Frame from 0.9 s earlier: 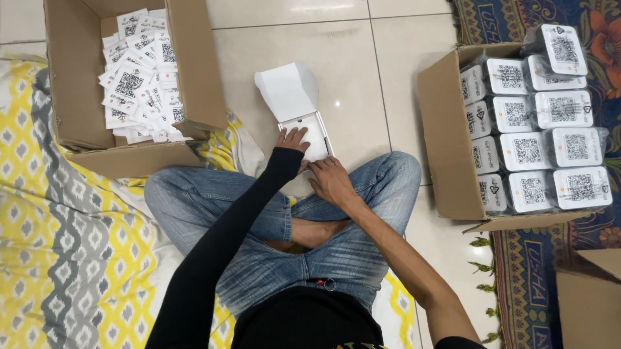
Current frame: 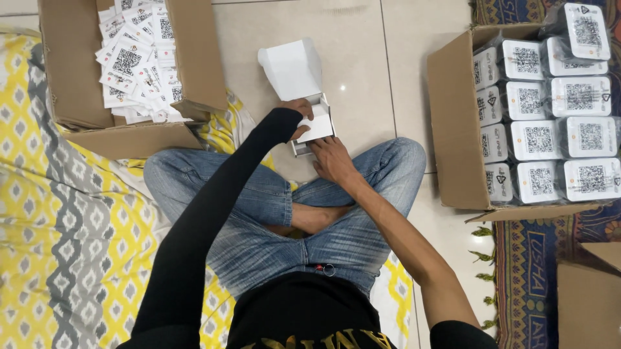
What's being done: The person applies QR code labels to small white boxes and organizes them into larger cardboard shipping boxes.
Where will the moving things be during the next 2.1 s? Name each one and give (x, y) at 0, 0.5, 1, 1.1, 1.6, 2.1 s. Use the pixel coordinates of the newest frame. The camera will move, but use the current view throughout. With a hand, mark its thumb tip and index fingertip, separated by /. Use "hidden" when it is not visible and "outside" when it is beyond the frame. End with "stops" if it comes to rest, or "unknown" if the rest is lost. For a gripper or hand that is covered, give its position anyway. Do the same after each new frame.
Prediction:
small white box with open lid: (309, 120) (312, 121) (314, 121) (315, 121) (313, 123) (328, 121)
white cardboard insert with finger hole: (311, 124) (314, 123) (316, 119) (316, 117) (314, 115) (329, 122)
left hand: (305, 134)/(308, 120) (312, 129)/(313, 122) (311, 137)/(317, 116) (312, 137)/(318, 102) (308, 135)/(319, 101) (367, 149)/(388, 102)
right hand: (316, 164)/(310, 144) (311, 169)/(313, 142) (315, 168)/(314, 148) (315, 168)/(315, 152) (317, 172)/(312, 157) (481, 158)/(493, 139)

